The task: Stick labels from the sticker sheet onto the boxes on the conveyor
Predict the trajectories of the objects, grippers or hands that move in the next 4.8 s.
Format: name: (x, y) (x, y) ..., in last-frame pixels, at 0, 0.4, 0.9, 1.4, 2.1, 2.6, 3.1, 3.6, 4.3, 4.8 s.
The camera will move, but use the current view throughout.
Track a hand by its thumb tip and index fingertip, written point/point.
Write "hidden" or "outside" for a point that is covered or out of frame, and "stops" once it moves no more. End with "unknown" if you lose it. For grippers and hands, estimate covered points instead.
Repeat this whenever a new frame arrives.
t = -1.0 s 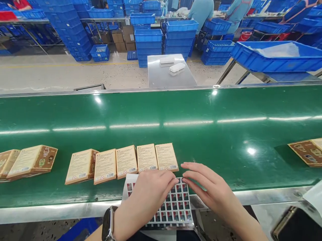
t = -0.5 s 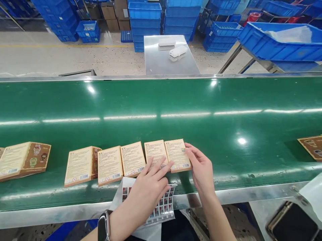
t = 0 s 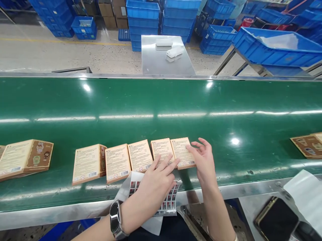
sticker sheet: (160, 199) (173, 212) (174, 201) (178, 198) (197, 204) (196, 203) (205, 199) (222, 203) (224, 198) (233, 192)
left hand: (177, 182)/(171, 182) (181, 188)/(180, 181) (176, 178)/(174, 183) (186, 183)/(186, 180) (204, 181)/(202, 181) (200, 179)/(190, 186) (210, 173)/(203, 183) (225, 190)/(214, 197) (225, 179)/(219, 180) (223, 172)/(218, 183)
right hand: (188, 144)/(196, 140) (193, 185)/(187, 175) (195, 181)/(189, 183) (205, 144)/(204, 148) (211, 182)/(205, 170) (220, 179)/(211, 181) (230, 177)/(221, 178) (238, 141)/(235, 143) (240, 178)/(228, 166) (247, 175)/(238, 179)

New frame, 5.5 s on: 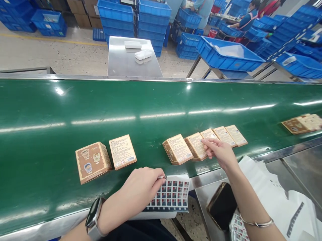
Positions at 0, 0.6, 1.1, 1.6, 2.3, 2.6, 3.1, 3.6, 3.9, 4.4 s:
sticker sheet: (167, 194) (169, 195) (168, 188) (169, 195) (168, 195) (168, 195) (167, 192) (167, 199) (164, 215) (160, 216)
brown and cream box: (93, 161) (93, 161) (93, 161) (93, 161) (93, 161) (93, 161) (93, 161) (93, 161) (162, 155) (192, 150)
left hand: (163, 177)/(160, 186) (169, 181)/(168, 180) (164, 176)/(164, 182) (165, 181)/(166, 188) (165, 177)/(165, 182) (164, 173)/(165, 178) (163, 176)/(164, 182) (167, 185)/(169, 190) (160, 204)/(162, 202) (154, 191)/(155, 197)
right hand: (201, 139)/(204, 143) (180, 175)/(173, 171) (197, 158)/(196, 161) (208, 136)/(212, 141) (176, 171)/(169, 167) (180, 171)/(176, 174) (193, 132)/(190, 135) (189, 140)/(192, 128) (165, 146)/(168, 132) (163, 187)/(159, 185)

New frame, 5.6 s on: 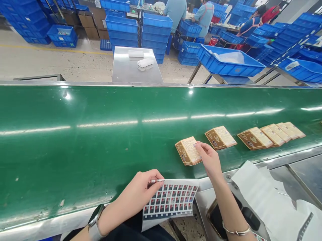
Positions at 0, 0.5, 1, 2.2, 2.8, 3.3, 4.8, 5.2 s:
sticker sheet: (169, 199) (160, 203) outside hidden outside outside outside outside
left hand: (163, 181)/(162, 189) (149, 191)/(153, 192) outside/(80, 232) unknown

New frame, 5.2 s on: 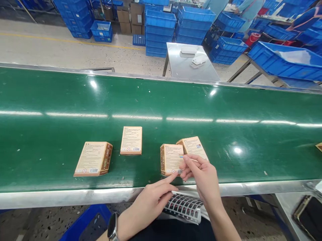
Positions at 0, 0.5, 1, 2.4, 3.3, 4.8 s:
sticker sheet: (182, 206) (188, 204) (180, 204) (202, 206) (182, 227) (200, 192)
left hand: (172, 195)/(182, 195) (182, 194)/(192, 197) (173, 182)/(173, 191) (193, 195)/(195, 200) (186, 200)/(181, 200) (207, 181)/(207, 185)
right hand: (186, 156)/(184, 158) (191, 151)/(193, 155) (180, 182)/(175, 181) (193, 133)/(197, 132) (198, 203)/(198, 202) (225, 147)/(218, 148)

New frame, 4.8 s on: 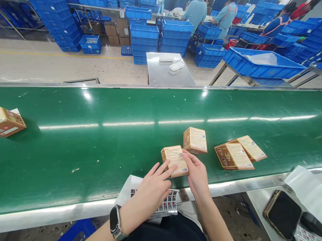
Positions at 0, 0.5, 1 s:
sticker sheet: (160, 202) (177, 197) (196, 203)
left hand: (168, 190)/(168, 194) (180, 185)/(177, 189) (197, 182)/(189, 183)
right hand: (183, 153)/(181, 154) (209, 149)/(206, 147) (209, 182)/(204, 171)

